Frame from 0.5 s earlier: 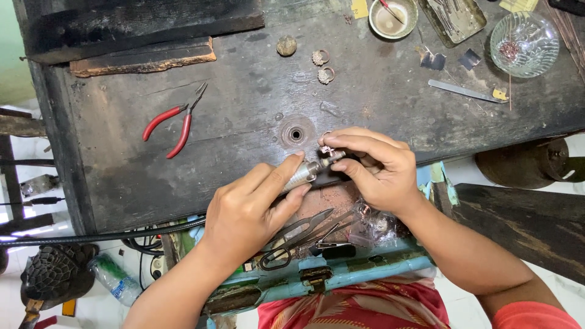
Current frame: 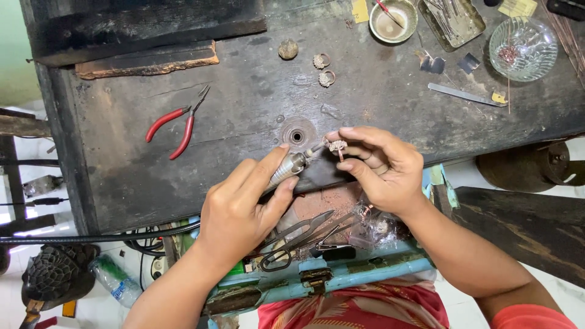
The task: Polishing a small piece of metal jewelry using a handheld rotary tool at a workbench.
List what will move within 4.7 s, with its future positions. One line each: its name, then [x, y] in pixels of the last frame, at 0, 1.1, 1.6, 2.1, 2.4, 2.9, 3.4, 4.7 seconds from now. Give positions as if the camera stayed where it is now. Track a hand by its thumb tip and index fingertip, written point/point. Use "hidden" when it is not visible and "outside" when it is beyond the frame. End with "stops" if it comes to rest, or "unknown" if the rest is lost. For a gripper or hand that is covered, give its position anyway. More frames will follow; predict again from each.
silver rotary tool handpiece: [286, 169] [292, 170] [294, 169] [298, 181] [296, 183] [293, 184] [296, 185] [299, 190]
ornate copper-colored ring: [338, 148] [343, 134] [356, 122] stops
small dark sandpaper strip: [317, 147] [324, 149] [321, 145] [339, 159] [340, 162] [343, 164] [345, 164] [347, 168]
left hand: [290, 180]/[284, 152] [295, 184]/[292, 152] [292, 182]/[299, 151] [303, 192]/[313, 164] [303, 194]/[314, 167] [302, 197]/[320, 177] [296, 190]/[323, 179] [316, 197]/[325, 174]
right hand: [341, 162]/[344, 133] [339, 146]/[348, 123] [357, 122]/[367, 96] [339, 166]/[339, 153] [335, 171]/[337, 161] [337, 173]/[337, 163] [340, 173]/[341, 169] [347, 174]/[359, 183]

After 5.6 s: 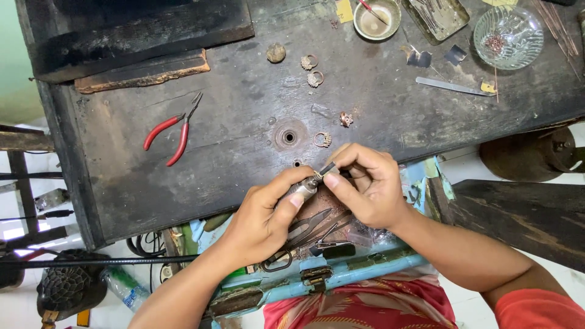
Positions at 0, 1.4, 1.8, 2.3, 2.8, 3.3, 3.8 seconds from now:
silver rotary tool handpiece: [299, 191] [289, 197] [284, 204] [283, 216] stops
small dark sandpaper strip: [327, 169] [319, 173] [314, 184] [315, 202] [316, 200] [319, 193] [320, 194]
left hand: [296, 192]/[319, 173] [295, 205]/[314, 179] [291, 214]/[312, 195] [289, 225]/[312, 209] [289, 228]/[310, 214] stops
right hand: [324, 174]/[331, 177] [324, 181]/[327, 144] [323, 186]/[306, 150] [314, 200]/[291, 178] [319, 199]/[305, 181] [320, 195]/[307, 176] [321, 193]/[307, 179]

